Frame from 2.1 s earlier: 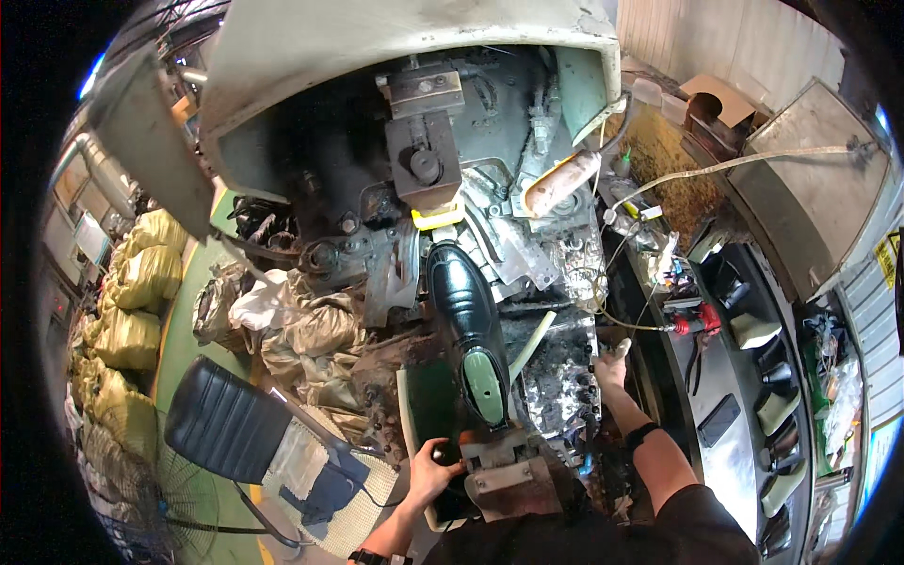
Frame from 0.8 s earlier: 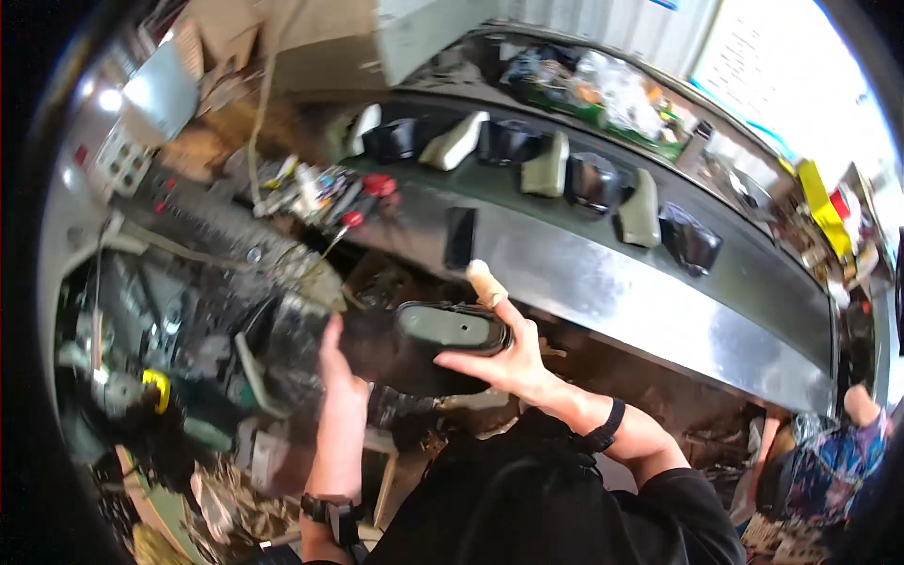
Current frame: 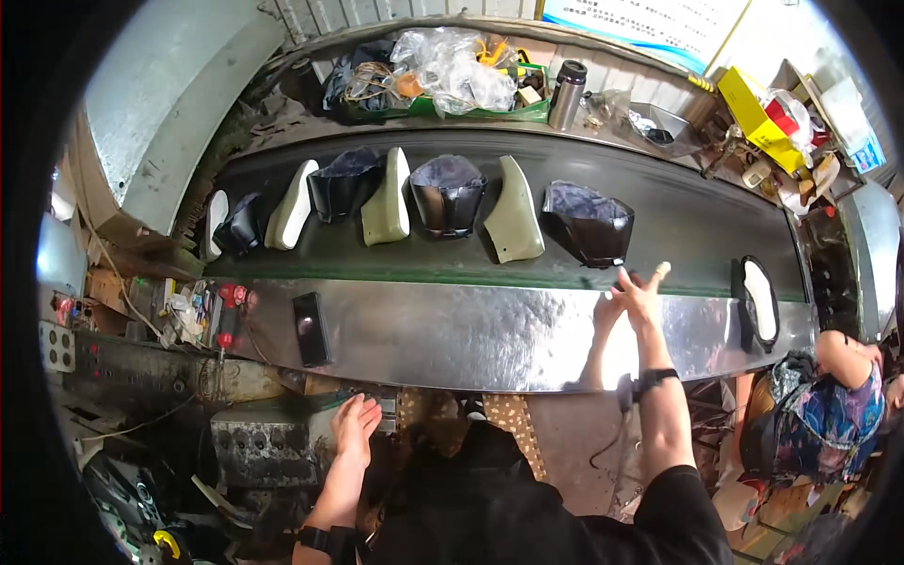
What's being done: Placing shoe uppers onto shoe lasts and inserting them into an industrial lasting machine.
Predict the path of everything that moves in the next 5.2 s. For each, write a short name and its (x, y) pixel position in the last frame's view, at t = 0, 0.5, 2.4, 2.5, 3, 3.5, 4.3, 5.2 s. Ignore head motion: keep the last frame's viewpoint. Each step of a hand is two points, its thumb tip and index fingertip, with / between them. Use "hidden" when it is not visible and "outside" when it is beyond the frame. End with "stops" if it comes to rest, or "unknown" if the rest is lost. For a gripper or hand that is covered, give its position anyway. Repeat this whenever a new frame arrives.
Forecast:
black leather shoe upper: (588, 223) (583, 173) (448, 363) (447, 354) (446, 365) (440, 370) (313, 452) (210, 541)
pale green shoe last: (513, 215) (513, 215) hidden (473, 391) (476, 401) (464, 408) (358, 471) (235, 553)
left hand: (359, 400)/(363, 397) (332, 434)/(337, 433) (422, 298)/(425, 307) (418, 286)/(416, 289) (400, 297)/(402, 304) (421, 319)/(395, 311) (242, 424)/(242, 432) (188, 564)/(185, 553)
right hand: (627, 277)/(666, 268) (547, 228)/(565, 200) (470, 439)/(475, 420) (461, 420)/(488, 402) (454, 424)/(487, 374) (468, 393)/(460, 387) (319, 430)/(310, 392) (200, 529)/(193, 514)

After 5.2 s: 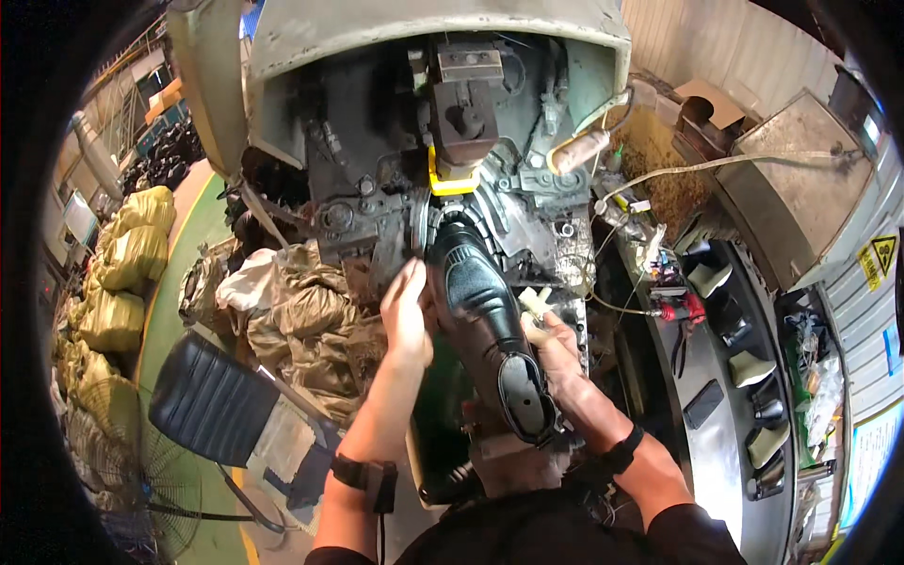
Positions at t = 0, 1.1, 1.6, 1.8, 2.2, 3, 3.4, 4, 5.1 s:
black leather shoe on a green last: (449, 484) (449, 484) (449, 484) (449, 484) (449, 484) (449, 484) (449, 484) (449, 484) (402, 477)
black leather shoe upper: (483, 322) (470, 286) (471, 288) (469, 285) (470, 281) (472, 287) (477, 299) stops
pale green shoe last: (520, 388) (496, 337) (496, 336) (495, 337) (494, 327) (495, 337) stops
left hand: (422, 270)/(428, 259) (434, 300)/(449, 303) (434, 298)/(452, 299) (435, 302)/(451, 306) (435, 291)/(452, 302) (426, 302)/(439, 307) (390, 439)/(390, 440) (393, 438)/(383, 424) (304, 453)/(347, 387)
right hand: (520, 318)/(523, 299) (503, 287)/(519, 278) (508, 290)/(517, 284) (510, 295)/(521, 289) (507, 288)/(515, 280) (519, 284)/(523, 283) (633, 343)/(630, 346) (647, 363)/(642, 363) (579, 374)/(575, 326)

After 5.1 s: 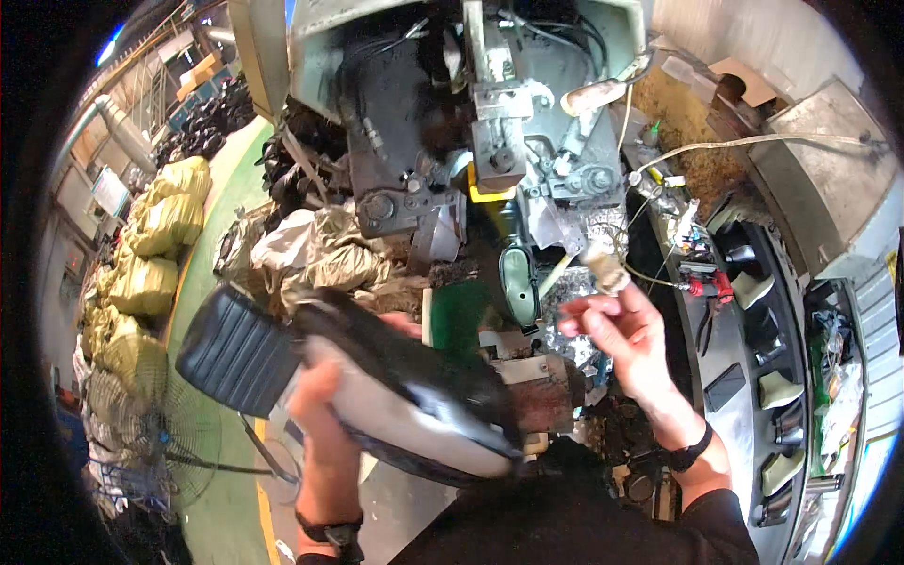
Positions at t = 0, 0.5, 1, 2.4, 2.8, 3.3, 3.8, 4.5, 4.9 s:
black leather shoe on a green last: (405, 391) (751, 471) outside hidden hidden hidden hidden hidden hidden
black leather shoe upper: (773, 508) (773, 508) (773, 508) (776, 509) (691, 555) (691, 563) (705, 544) (694, 517) (687, 521)
pale green shoe last: (781, 470) (781, 470) (781, 470) (781, 470) (776, 475) (761, 495) (760, 500) (687, 539) (683, 541)
left hand: (314, 360)/(366, 309) (699, 464)/(721, 404) (716, 481)/(725, 462) (761, 535)/(761, 533) (755, 492)/(779, 466) (742, 485)/(760, 496) (751, 508)/(743, 512) (740, 481)/(734, 476) (723, 511)/(728, 487)
right hand: (595, 318)/(594, 272) (706, 440)/(741, 371) outside outside outside outside outside (679, 534)/(698, 550) (678, 540)/(688, 542)

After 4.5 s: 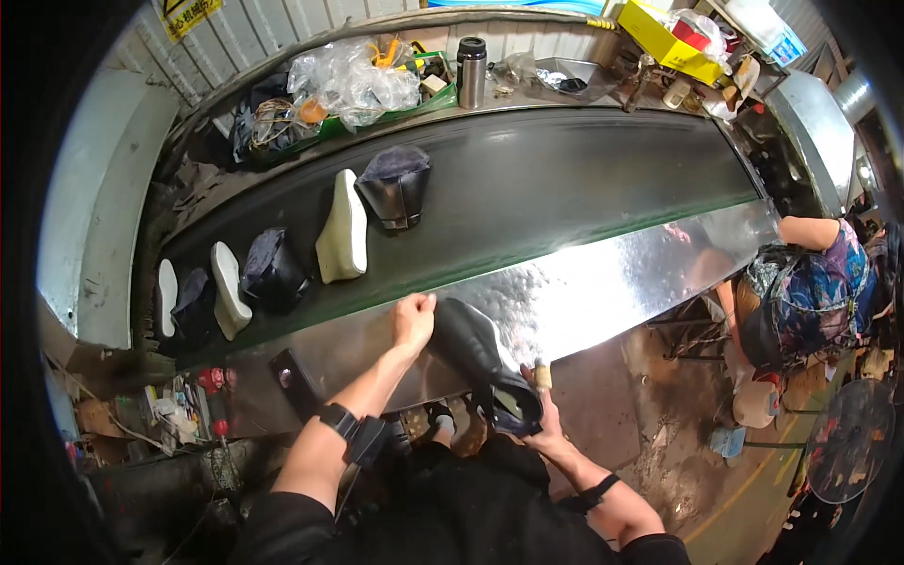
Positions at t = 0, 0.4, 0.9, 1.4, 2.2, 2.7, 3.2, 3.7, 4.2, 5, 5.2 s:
black leather shoe upper: (483, 362) (489, 369) (465, 378) (337, 517) outside outside outside stops
pale green shoe last: (508, 403) (510, 412) (501, 425) (414, 528) outside outside outside outside outside stops
left hand: (432, 291)/(427, 299) (476, 319)/(441, 310) (422, 322)/(413, 330) (263, 509)/(265, 508) outside outside outside outside outside outside outside
right hand: (497, 426)/(531, 365) (508, 416)/(519, 375) (526, 434)/(518, 346) (329, 480)/(308, 451) outside outside outside stops

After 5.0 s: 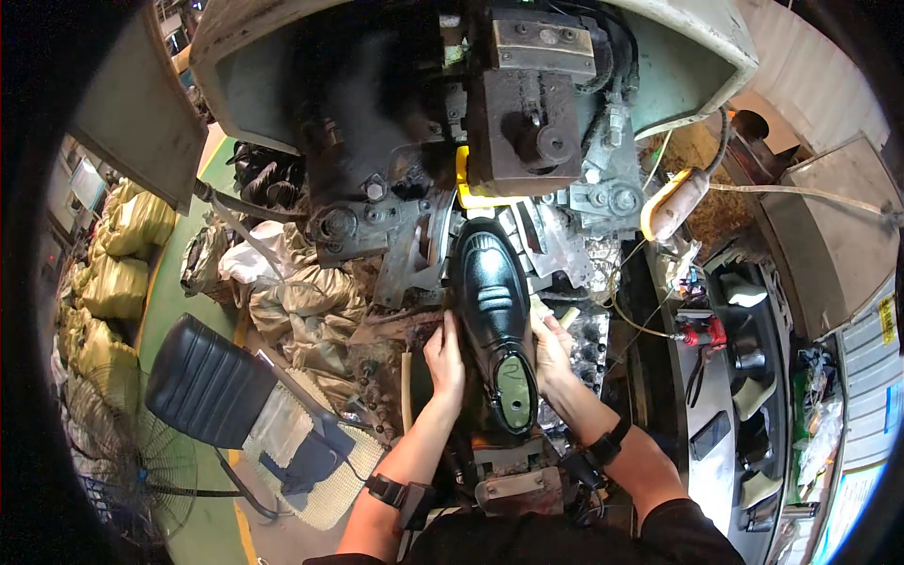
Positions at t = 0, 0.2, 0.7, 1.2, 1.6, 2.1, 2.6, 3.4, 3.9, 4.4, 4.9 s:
black leather shoe upper: hidden hidden (466, 446) (366, 477) (607, 514) (694, 548) outside stops
pale green shoe last: hidden hidden hidden (435, 503) (617, 529) (687, 545) outside stops
black leather shoe upper: (493, 314) (496, 318) (499, 311) (510, 328) stops
black leather shoe upper: (753, 520) (753, 520) (753, 520) (753, 520) (753, 520) (753, 520) (753, 520) outside outside outside (722, 556)
pale green shoe last: (754, 490) (754, 490) (754, 490) (754, 490) (754, 490) (754, 490) (754, 490) (754, 490) (754, 507) (738, 539) (733, 527)
left hand: (454, 323)/(463, 330) (466, 405)/(450, 401) (471, 452)/(472, 427) (274, 439)/(294, 419) (518, 413)/(548, 397) (722, 508)/(713, 501) unknown
right hand: (529, 311)/(528, 303) (532, 312)/(526, 306) (541, 321)/(538, 317) (507, 533)/(504, 475) outside/(671, 520) (707, 564)/(707, 556) outside outside outside outside outside

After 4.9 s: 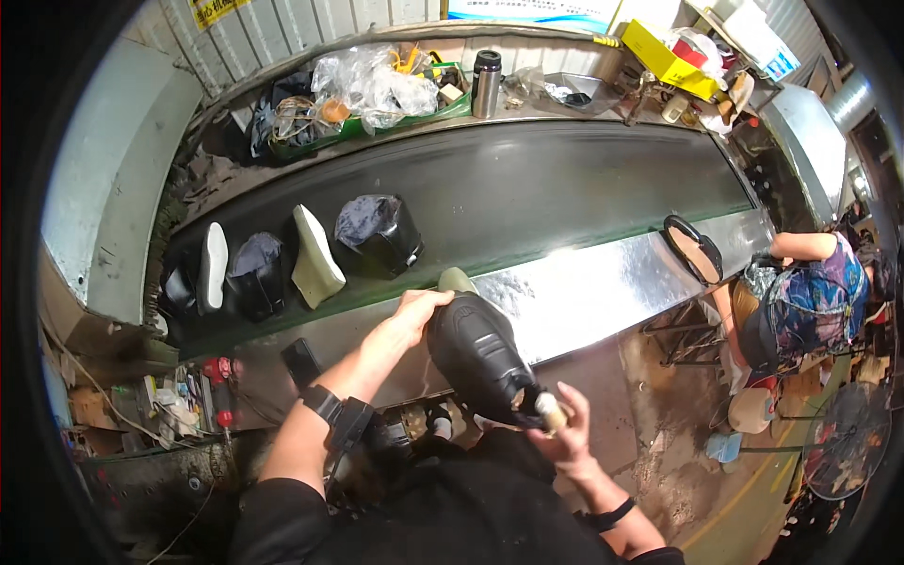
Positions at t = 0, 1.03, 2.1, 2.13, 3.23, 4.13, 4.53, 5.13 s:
black leather shoe upper: (483, 359) (479, 362) outside outside outside outside stops
pale green shoe last: (456, 284) (507, 406) outside outside outside outside outside outside
left hand: (452, 282)/(457, 294) (465, 314)/(434, 306) outside outside outside outside outside outside
right hand: (527, 424)/(548, 401) (501, 425)/(512, 373) outside/(294, 554) outside/(292, 563) outside outside outside outside

